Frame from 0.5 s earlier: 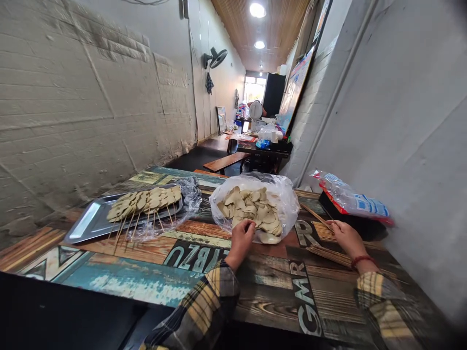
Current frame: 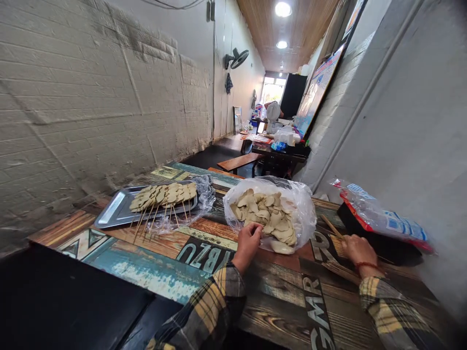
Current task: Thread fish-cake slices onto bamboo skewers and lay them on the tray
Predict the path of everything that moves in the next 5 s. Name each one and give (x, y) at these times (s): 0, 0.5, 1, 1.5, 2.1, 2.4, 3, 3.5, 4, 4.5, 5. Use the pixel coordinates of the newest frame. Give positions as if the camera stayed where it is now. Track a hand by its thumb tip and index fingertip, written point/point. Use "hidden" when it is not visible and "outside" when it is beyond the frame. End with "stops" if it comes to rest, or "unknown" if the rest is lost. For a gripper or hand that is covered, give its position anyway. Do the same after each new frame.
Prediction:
bundle of bamboo skewers: (346, 255) (369, 287) (366, 278) (354, 276) stops
single bamboo skewer: hidden hidden hidden hidden (269, 233) (272, 227) (257, 243) (261, 234) (272, 232) (273, 234) (280, 227)
pale fish-cake slice: hidden hidden hidden hidden hidden hidden hidden (248, 226) (258, 220) (264, 225) (265, 226)
left hand: (262, 227)/(263, 231) (263, 228)/(264, 232) (258, 227)/(260, 231) (262, 223)/(263, 225) (266, 222)/(261, 230) (251, 215)/(252, 218) (246, 224)/(242, 228) (245, 225)/(244, 227) (258, 220)/(251, 218) (266, 228)/(260, 212) (267, 227)/(261, 223)
right hand: (344, 242)/(342, 245) (368, 291)/(362, 283) (351, 272)/(346, 258) unknown

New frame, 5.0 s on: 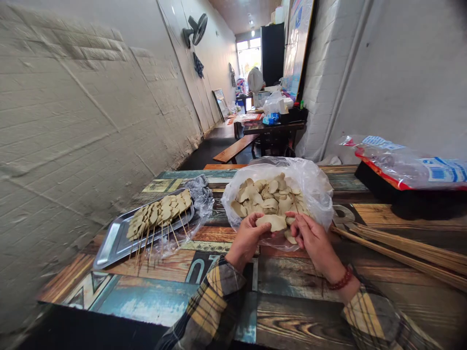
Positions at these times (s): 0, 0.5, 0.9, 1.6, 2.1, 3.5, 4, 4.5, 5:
single bamboo skewer: (290, 219) (274, 231) (269, 229) stops
pale fish-cake slice: (272, 223) (262, 212) (257, 211) (256, 211) (259, 213) (262, 216) stops
left hand: (274, 225)/(267, 219) (261, 215)/(256, 211) (257, 214)/(252, 210) (256, 214)/(252, 209) (258, 216)/(256, 212) (258, 216)/(258, 219) (258, 216)/(258, 221) (258, 217)/(258, 221) (261, 217)/(263, 223)
right hand: (296, 216)/(285, 216) (279, 239)/(270, 238) (280, 242)/(270, 230) (281, 242)/(270, 231) (281, 241)/(269, 231) (280, 238)/(272, 232) stops

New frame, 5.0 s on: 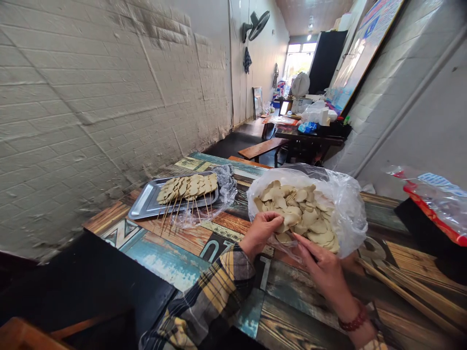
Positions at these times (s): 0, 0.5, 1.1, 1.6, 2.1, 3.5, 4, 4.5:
single bamboo skewer: (291, 232) (292, 233) (293, 236) (294, 236) (291, 236) (310, 233) (311, 230) (315, 231)
pale fish-cake slice: (287, 221) (289, 221) (290, 221) (291, 223) (287, 217) (302, 224) (303, 224) (306, 222)
left hand: (287, 218)/(286, 226) (284, 218)/(286, 223) (286, 220)/(283, 230) (293, 220)/(291, 228) (286, 212)/(281, 219) (259, 207)/(266, 201) (258, 208)/(266, 197) (257, 206)/(261, 206)
right hand: (300, 247)/(292, 236) (299, 245)/(290, 237) (298, 244)/(290, 239) (297, 240)/(291, 240) (294, 245)/(285, 241) (313, 236)/(306, 240) (313, 233)/(305, 238) (318, 234)/(309, 237)

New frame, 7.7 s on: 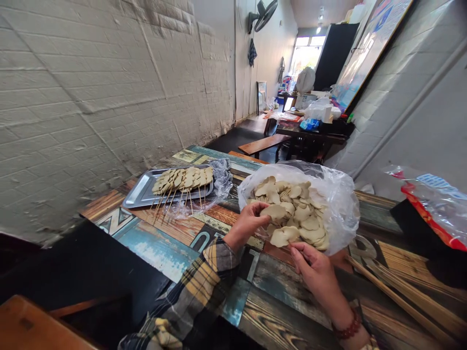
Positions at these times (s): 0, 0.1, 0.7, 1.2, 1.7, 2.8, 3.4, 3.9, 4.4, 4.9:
left hand: (274, 219)/(273, 212) (275, 218)/(272, 214) (272, 212)/(267, 217) (270, 212)/(266, 215) (273, 215)/(270, 220) (277, 216)/(275, 222) (278, 217)/(273, 218) (279, 217)/(273, 219) (280, 219)/(278, 220) (278, 216)/(277, 217)

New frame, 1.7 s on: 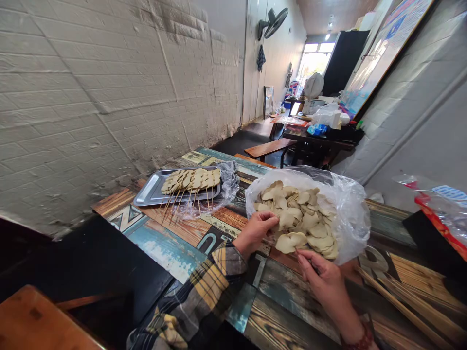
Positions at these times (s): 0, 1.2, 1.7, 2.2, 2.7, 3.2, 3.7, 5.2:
single bamboo skewer: (296, 251) (296, 249) (293, 248) (293, 252) (293, 250) (293, 249) (302, 244) (285, 251)
pale fish-cake slice: (290, 242) (292, 240) (289, 239) (290, 238) (290, 238) (290, 237) (301, 232) (288, 235)
pale fish-cake slice: (283, 220) (287, 223) (284, 221) (284, 220) (283, 221) (284, 221) (293, 228) (277, 229)
left hand: (282, 219)/(278, 225) (286, 221)/(283, 227) (287, 223)/(281, 223) (288, 222)/(281, 224) (289, 224)/(286, 225) (287, 221)/(285, 222) (296, 230)/(286, 232) (283, 214)/(283, 221)

